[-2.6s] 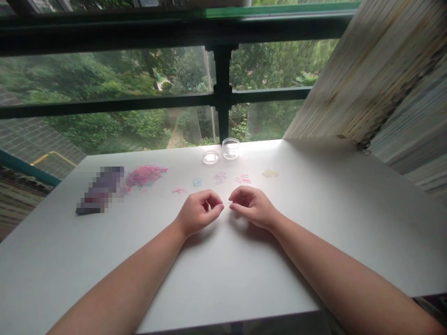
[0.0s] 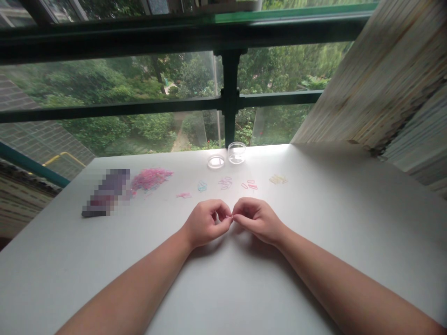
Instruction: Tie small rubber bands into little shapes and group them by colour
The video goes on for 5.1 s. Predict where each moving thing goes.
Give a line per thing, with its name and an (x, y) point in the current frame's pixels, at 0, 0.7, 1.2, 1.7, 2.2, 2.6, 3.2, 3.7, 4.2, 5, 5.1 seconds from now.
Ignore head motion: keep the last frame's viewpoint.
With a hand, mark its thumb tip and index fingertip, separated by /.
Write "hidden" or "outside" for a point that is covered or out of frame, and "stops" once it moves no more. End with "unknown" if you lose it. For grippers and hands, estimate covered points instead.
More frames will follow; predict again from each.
small pink rubber band: (232, 218) (232, 218) (232, 216) (232, 217) (233, 215) (233, 211) (183, 193) stops
left hand: (231, 220)/(229, 220) (231, 221)/(228, 222) (232, 217)/(230, 220) (233, 219)/(228, 219) (231, 217)/(228, 217) (229, 214)/(227, 213) (181, 193)/(181, 192) (180, 196)/(183, 194) (181, 193)/(185, 191) (179, 187)/(183, 187) (178, 187)/(183, 185)

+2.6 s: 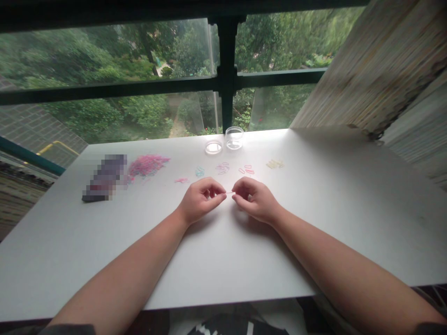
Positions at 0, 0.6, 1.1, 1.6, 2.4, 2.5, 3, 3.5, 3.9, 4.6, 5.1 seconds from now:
small pink rubber band: (229, 194) (180, 179) stops
small pink rubber band: hidden hidden hidden hidden hidden hidden hidden hidden (141, 184) (146, 181) (226, 187)
left hand: (226, 196)/(224, 196) (178, 178)/(178, 177) (177, 181)/(180, 180) (178, 178)/(182, 176) (176, 173)/(180, 172) (175, 172)/(180, 171) (150, 168)/(155, 165) (139, 189)/(138, 182) (142, 186)/(144, 188) (147, 182)/(151, 183) (227, 189)/(224, 194)
right hand: (235, 199)/(235, 196) (235, 198)/(235, 195) (234, 200)/(235, 197) (234, 199)/(234, 197) (234, 202)/(236, 204) (233, 202)/(237, 206) (231, 204)/(239, 209) (231, 203)/(236, 208) (230, 203)/(235, 208) (231, 204)/(235, 208) (233, 195)/(232, 186)

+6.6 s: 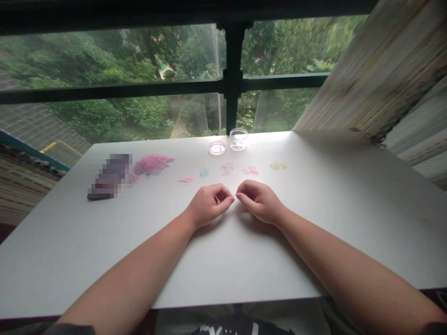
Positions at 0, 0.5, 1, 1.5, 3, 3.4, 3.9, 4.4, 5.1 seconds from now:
small pink rubber band: (235, 196) (234, 195) (234, 195) (234, 197) (233, 193) (233, 193) (199, 181) (183, 181) (182, 180)
left hand: (234, 200)/(231, 202) (234, 200)/(231, 198) (233, 199)/(230, 199) (233, 199)/(229, 199) (228, 195)/(228, 193) (227, 195)/(228, 193) (198, 183)/(198, 183) (181, 182)/(182, 181) (176, 185)/(182, 178)

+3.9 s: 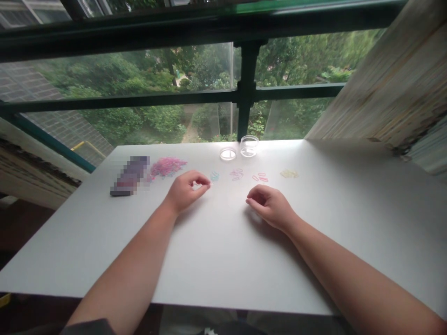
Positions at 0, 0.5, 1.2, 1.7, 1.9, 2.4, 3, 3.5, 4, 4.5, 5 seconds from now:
small pink rubber band: (210, 185) (194, 184) (193, 183) (193, 183) (192, 184) (195, 182) (196, 182) (197, 184) stops
left hand: (209, 187)/(209, 186) (193, 185)/(194, 184) (188, 187)/(194, 181) (189, 185)/(192, 183) (187, 184)/(191, 185) (186, 189)/(195, 178) (194, 181)/(196, 178) (196, 185)/(197, 177) (198, 186)/(202, 186) (186, 194)/(200, 183) (191, 193)/(199, 185)

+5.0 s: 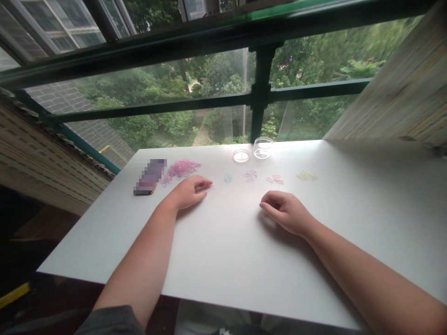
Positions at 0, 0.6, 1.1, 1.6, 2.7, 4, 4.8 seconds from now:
small pink rubber band: hidden hidden hidden hidden (171, 180) (261, 194) (260, 198)
left hand: (205, 193)/(213, 185) (211, 188)/(215, 186) (203, 180)/(208, 177) (162, 172)/(162, 166) (172, 183)/(173, 180) (262, 195)/(260, 199) (261, 199)/(259, 202)
right hand: (263, 206)/(265, 211) (262, 206)/(264, 211) (262, 206)/(265, 211) (262, 205)/(264, 210) (262, 205)/(264, 210) (263, 198)/(263, 197) (262, 201)/(263, 202)

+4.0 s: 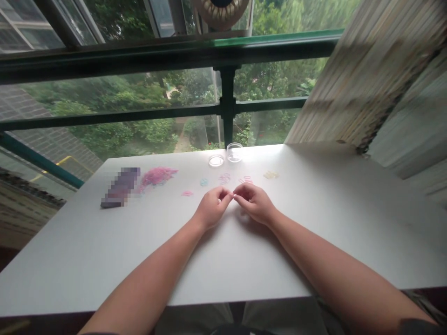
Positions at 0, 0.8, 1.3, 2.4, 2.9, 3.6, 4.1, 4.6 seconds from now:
small pink rubber band: (233, 195) (232, 199) (233, 201) (232, 208) (234, 209) (232, 204) stops
left hand: (233, 195)/(232, 199) (232, 199)/(232, 202) (233, 202)/(231, 203) (230, 212)/(228, 212) (231, 212)/(231, 212) (231, 207)/(230, 207) stops
right hand: (233, 198)/(234, 197) (233, 201)/(234, 202) (236, 205)/(237, 205) (240, 211)/(241, 211) (238, 208)/(243, 209) (235, 207)/(232, 207) (234, 209)/(234, 208) (234, 207)/(237, 207)

